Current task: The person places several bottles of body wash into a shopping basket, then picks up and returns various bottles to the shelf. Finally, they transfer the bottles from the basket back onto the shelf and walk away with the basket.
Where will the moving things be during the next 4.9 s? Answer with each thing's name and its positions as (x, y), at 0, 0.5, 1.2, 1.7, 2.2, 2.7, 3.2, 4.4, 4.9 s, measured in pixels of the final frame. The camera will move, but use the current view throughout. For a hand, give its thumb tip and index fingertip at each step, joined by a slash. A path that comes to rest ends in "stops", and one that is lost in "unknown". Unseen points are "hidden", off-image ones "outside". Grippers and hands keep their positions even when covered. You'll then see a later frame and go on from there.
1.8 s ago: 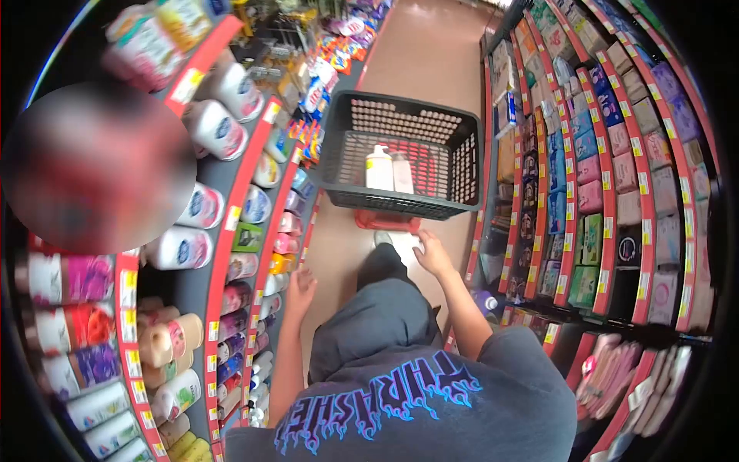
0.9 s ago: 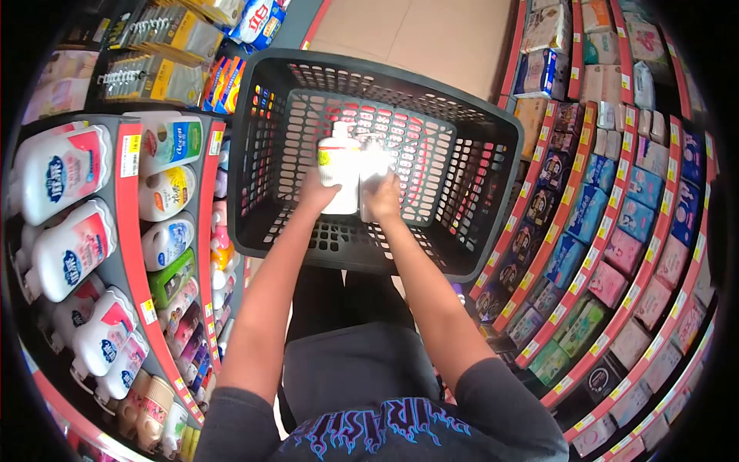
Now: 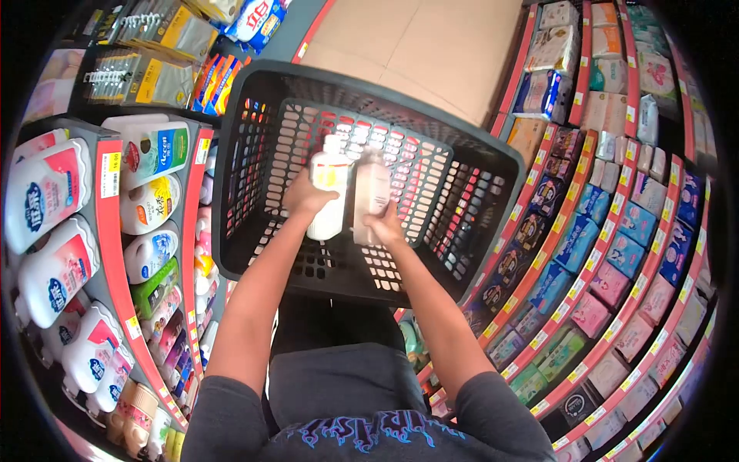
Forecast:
white pump bottle with yellow label: (328, 193) (273, 352) outside outside outside outside (179, 456) (172, 436) (169, 427)
pale pink pump bottle: (371, 200) (472, 393) outside outside (199, 449) (191, 448) (188, 449) (169, 437) (167, 430)
left hand: (335, 197)/(312, 179) (244, 343)/(256, 292) outside/(237, 454) outside outside outside (182, 452)/(168, 449) (179, 433)/(173, 428) (178, 426)/(176, 419)
right hand: (363, 219)/(380, 201) (517, 378)/(413, 358) outside outside/(237, 461) outside/(192, 445) (202, 458)/(184, 447) (199, 457)/(188, 452) (178, 444)/(170, 444) (182, 441)/(171, 436)

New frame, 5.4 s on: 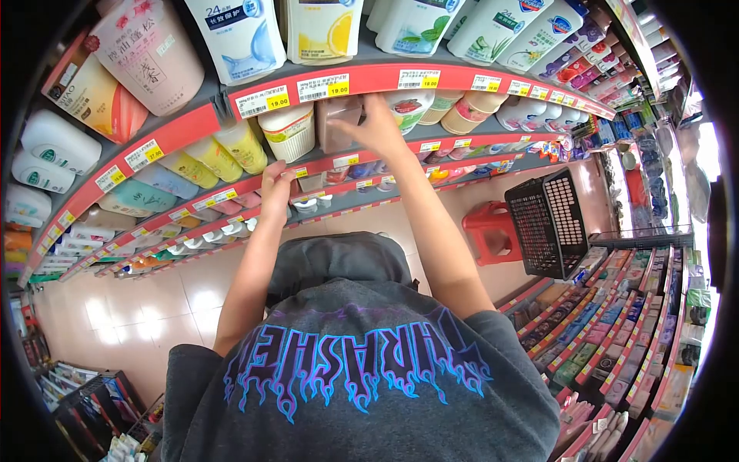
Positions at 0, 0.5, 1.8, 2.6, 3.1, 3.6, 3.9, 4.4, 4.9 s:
white bottle with red and green label: (410, 110) (410, 110) (394, 110) (401, 110) stops
beige bottle with green label: (440, 107) (440, 107) (440, 107) (434, 106) (451, 111) (455, 112) (450, 107) stops
left hand: (291, 172)/(282, 163) (308, 142)/(284, 108) (369, 136)/(339, 127) (466, 77)/(451, 60) (483, 89)/(465, 68) (484, 95)/(468, 71) (478, 131)/(476, 99) (329, 317)/(320, 318) (343, 273)/(337, 268)
right hand: (333, 121)/(354, 79) (324, 116)/(342, 85) (407, 111)/(436, 83) (484, 107)/(509, 86) (489, 105)/(509, 86) (488, 106)/(509, 85) (494, 130)/(520, 110) (464, 288)/(465, 286) (457, 313)/(459, 309)

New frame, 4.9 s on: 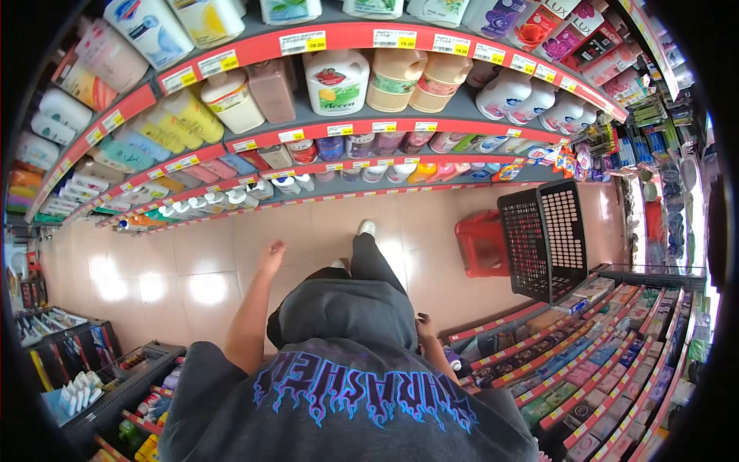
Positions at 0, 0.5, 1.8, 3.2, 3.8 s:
left hand: (284, 247)/(281, 242) (283, 329)/(278, 326) (332, 338)/(326, 333) (340, 268)/(340, 269) (353, 278)/(350, 279)
right hand: (411, 317)/(417, 313) (416, 358)/(418, 354) (464, 362)/(465, 361) (444, 373)/(443, 373) (431, 375)/(427, 376)

